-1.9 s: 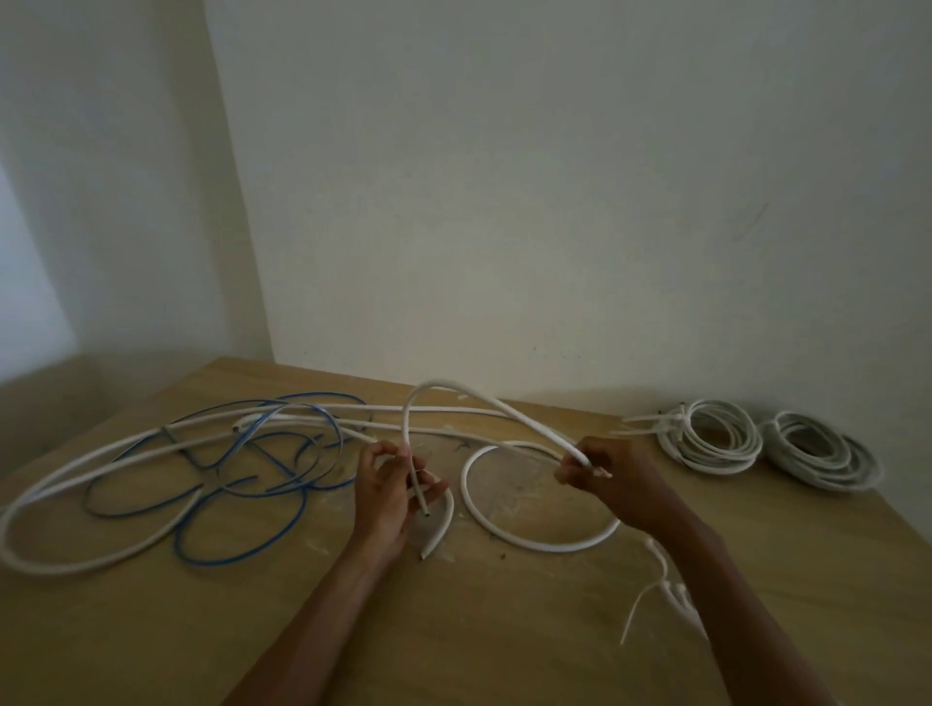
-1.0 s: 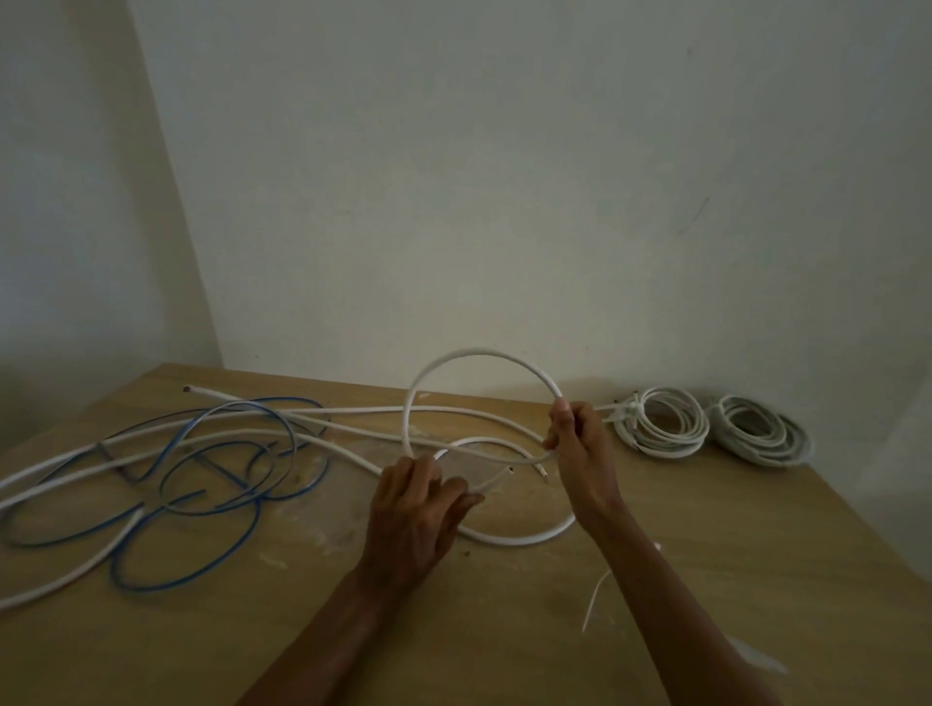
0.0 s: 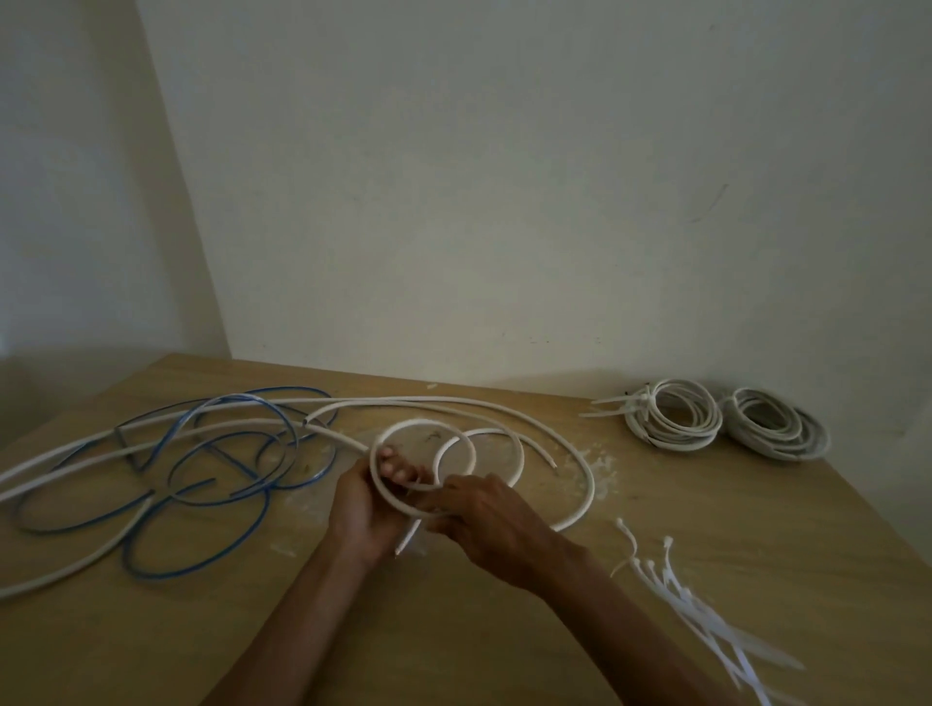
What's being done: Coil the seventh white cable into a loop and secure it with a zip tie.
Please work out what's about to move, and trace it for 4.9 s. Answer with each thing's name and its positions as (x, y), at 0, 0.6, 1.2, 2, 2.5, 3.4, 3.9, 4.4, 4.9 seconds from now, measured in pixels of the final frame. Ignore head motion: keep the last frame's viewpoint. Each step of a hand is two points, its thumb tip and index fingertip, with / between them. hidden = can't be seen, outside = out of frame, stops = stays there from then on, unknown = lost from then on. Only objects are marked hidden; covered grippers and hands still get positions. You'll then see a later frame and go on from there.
white cable: (444, 426) (449, 480) (462, 482) (437, 345) (410, 284) (430, 436) (438, 410) (447, 413) (456, 412)
left hand: (389, 448)/(391, 453) (360, 431)/(365, 458) (399, 431)/(400, 473) (373, 392)/(385, 434) (360, 306)/(386, 320) (346, 410)/(353, 437) (397, 402)/(394, 453) (410, 403)/(413, 457) (403, 410)/(425, 449)
right hand: (428, 520)/(411, 501) (486, 482)/(503, 482) (542, 389)/(531, 389) (493, 325)/(463, 334) (407, 375)/(392, 361) (573, 405)/(589, 349) (543, 330)/(522, 378) (530, 372)/(499, 379) (417, 475)/(420, 448)

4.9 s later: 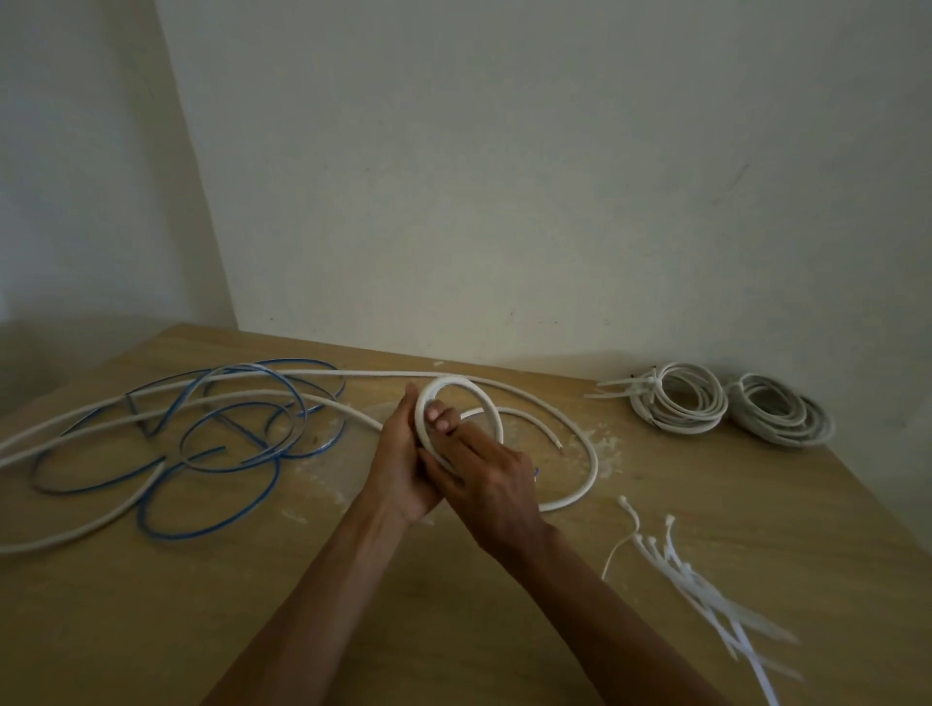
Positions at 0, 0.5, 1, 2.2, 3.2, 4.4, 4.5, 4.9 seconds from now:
white cable: (469, 387) (465, 429) (462, 406) (510, 429) (491, 391) (477, 415) (476, 418) (516, 443)
white zip tie: hidden hidden hidden hidden hidden (537, 422) (541, 474) (507, 421)
left hand: (415, 383)/(437, 422) (429, 393)/(442, 435) (420, 403)/(426, 445) (465, 422)/(527, 447) (432, 391)/(445, 429) (433, 421)/(443, 442) (435, 416)/(450, 438) (488, 417)/(502, 469)
right hand: (429, 447)/(432, 421) (453, 459)/(491, 439) (490, 445)/(498, 422) (583, 415)/(565, 441) (555, 441)/(558, 469) (556, 464)/(547, 454) (534, 478)/(526, 473) (524, 469)/(525, 464)

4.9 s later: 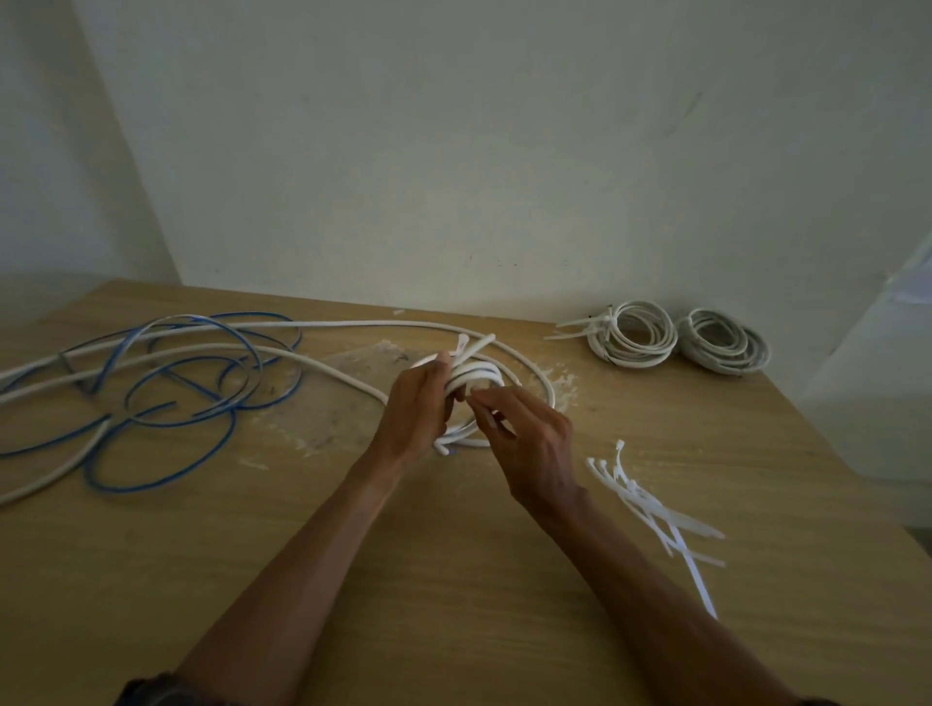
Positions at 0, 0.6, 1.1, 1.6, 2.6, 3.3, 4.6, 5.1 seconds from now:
white cable: (472, 378) (467, 374) (474, 392) (469, 389) (456, 394) (462, 405) (515, 447) (482, 428)
white zip tie: (462, 357) (435, 359) (477, 378) (463, 365) (471, 369) (491, 384) (529, 415) (474, 370)
left hand: (443, 354)/(458, 404) (436, 354)/(444, 379) (469, 369)/(479, 382) (451, 357)/(464, 379) (471, 370)/(474, 361) (488, 384)/(488, 376) (516, 414)/(509, 441) (477, 378)/(498, 407)
right hand: (480, 402)/(480, 397) (473, 406)/(478, 400) (480, 397)/(474, 412) (504, 383)/(507, 369) (477, 403)/(466, 397) (497, 392)/(490, 406) (537, 369)/(532, 372) (503, 388)/(487, 383)

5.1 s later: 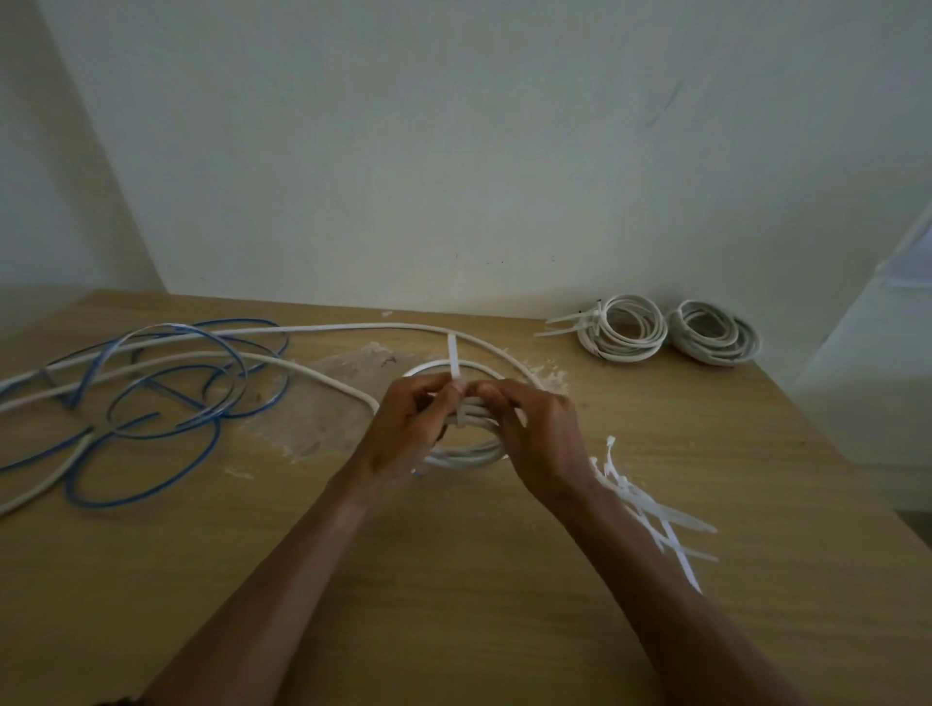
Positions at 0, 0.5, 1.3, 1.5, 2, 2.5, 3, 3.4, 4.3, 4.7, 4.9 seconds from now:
white cable: (466, 429) (464, 408) (474, 427) (462, 440) (474, 436) (456, 411) (481, 399) (559, 387) (570, 423) (555, 381) (565, 349)
white zip tie: (456, 371) (447, 365) (462, 344) (455, 344) (462, 341) (413, 333) (460, 340) (551, 340) (589, 328) (543, 330) (528, 317)
left hand: (460, 379)/(482, 408) (450, 366)/(480, 376) (458, 356)/(480, 380) (451, 352)/(473, 373) (455, 355)/(480, 370) (422, 349)/(451, 357) (455, 344)/(478, 357) (537, 340)/(551, 349) (561, 354)/(579, 360) (528, 333)/(536, 349) (517, 323)/(530, 330)
right hand: (486, 388)/(471, 384) (476, 409)/(459, 383) (451, 326)/(451, 332) (452, 321)/(448, 330) (457, 320)/(459, 317) (457, 335)/(456, 334) (521, 351)/(506, 381) (600, 349)/(575, 378) (581, 336)/(581, 327) (569, 350)/(575, 341) (569, 367)/(572, 379)

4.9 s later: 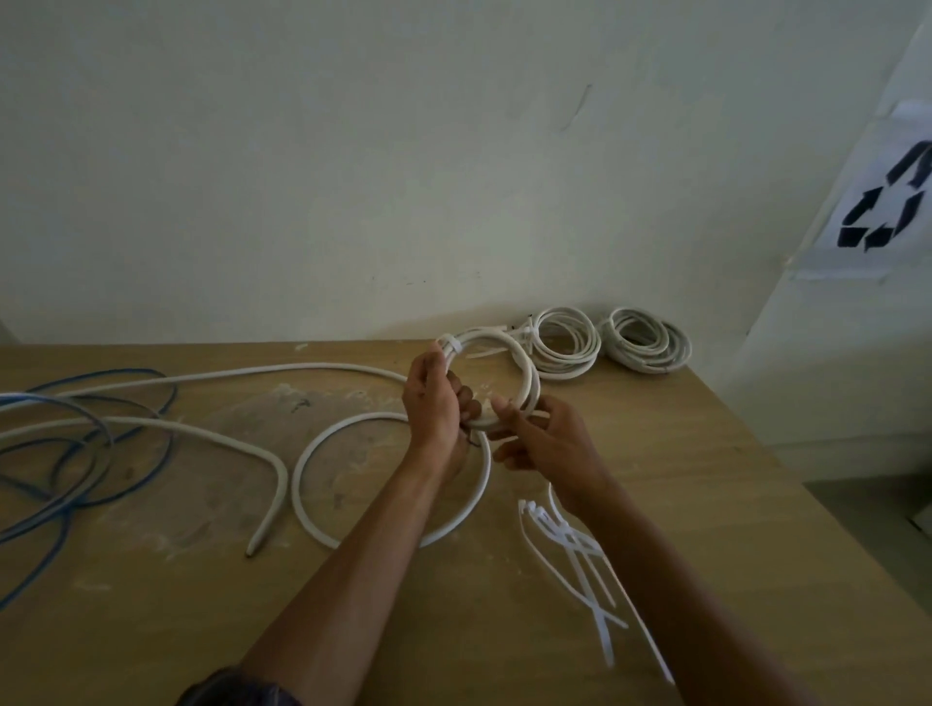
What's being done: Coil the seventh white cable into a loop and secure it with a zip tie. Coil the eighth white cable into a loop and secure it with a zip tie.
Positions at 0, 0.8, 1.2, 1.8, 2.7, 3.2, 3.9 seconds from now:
white cable: (492, 378) (571, 326) stops
white zip tie: (449, 346) (539, 319) (542, 317) hidden hidden hidden hidden
long white cable: (306, 365) (306, 365) (306, 365) (268, 368) (389, 410) (428, 431) (445, 438)
left hand: (439, 353)/(453, 361) (487, 417)/(484, 395) (446, 427)/(448, 406) (284, 481)/(317, 453) (243, 437)/(253, 435) (362, 495)/(348, 417) (162, 411)/(183, 414)
right hand: (497, 402)/(503, 412) (598, 333)/(609, 347) (521, 349)/(524, 351) (346, 522)/(355, 517) (457, 330)/(450, 352) (442, 332)/(416, 367) (517, 326)/(500, 319)

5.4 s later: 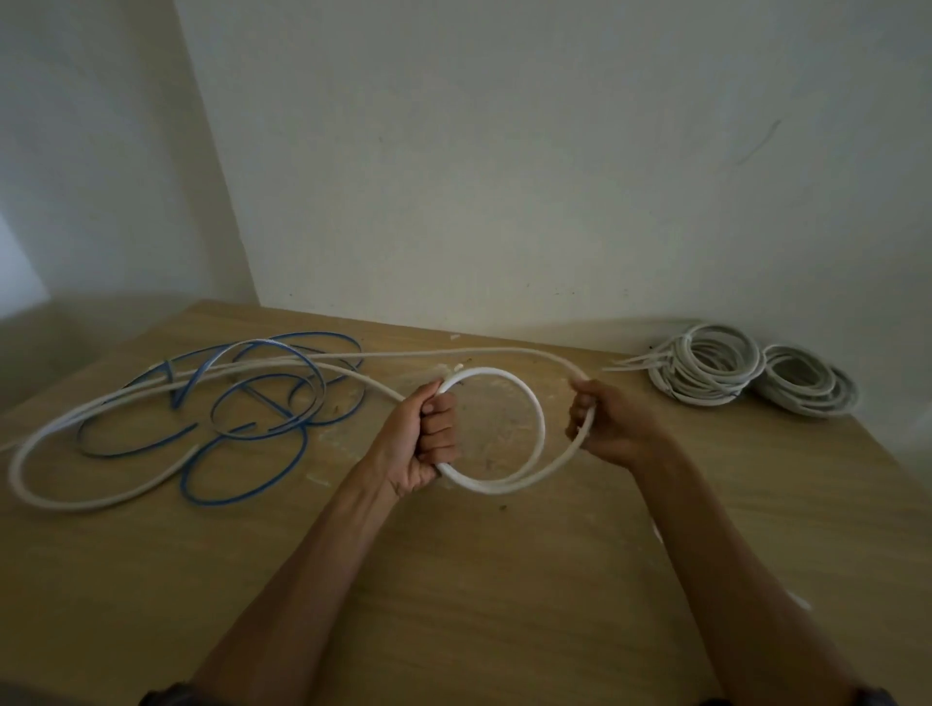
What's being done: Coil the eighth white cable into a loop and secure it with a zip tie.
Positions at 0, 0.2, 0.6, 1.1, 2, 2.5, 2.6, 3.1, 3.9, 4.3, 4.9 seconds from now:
long white cable: (561, 454) (574, 441) (585, 440) (590, 422) (582, 459) (592, 438) (594, 435) (575, 449) (499, 482) (484, 479) (459, 430)
left hand: (443, 381)/(428, 411) (425, 386)/(414, 412) (408, 389)/(401, 413) (413, 377)/(407, 409) (373, 386)/(374, 407) (373, 399)/(367, 412) (367, 418)/(362, 418) (346, 387)/(348, 406) (345, 378)/(353, 400) (339, 370)/(347, 395) (328, 359)/(345, 383)
right hand: (560, 384)/(569, 388) (643, 352)/(625, 358) (632, 362)/(633, 355) (625, 315)/(603, 352) (601, 388)/(604, 409) (350, 373)/(353, 368) (296, 388)/(302, 372) (541, 246)/(537, 248) (450, 399)/(482, 419) (447, 376)/(439, 365) (568, 477)/(535, 460)

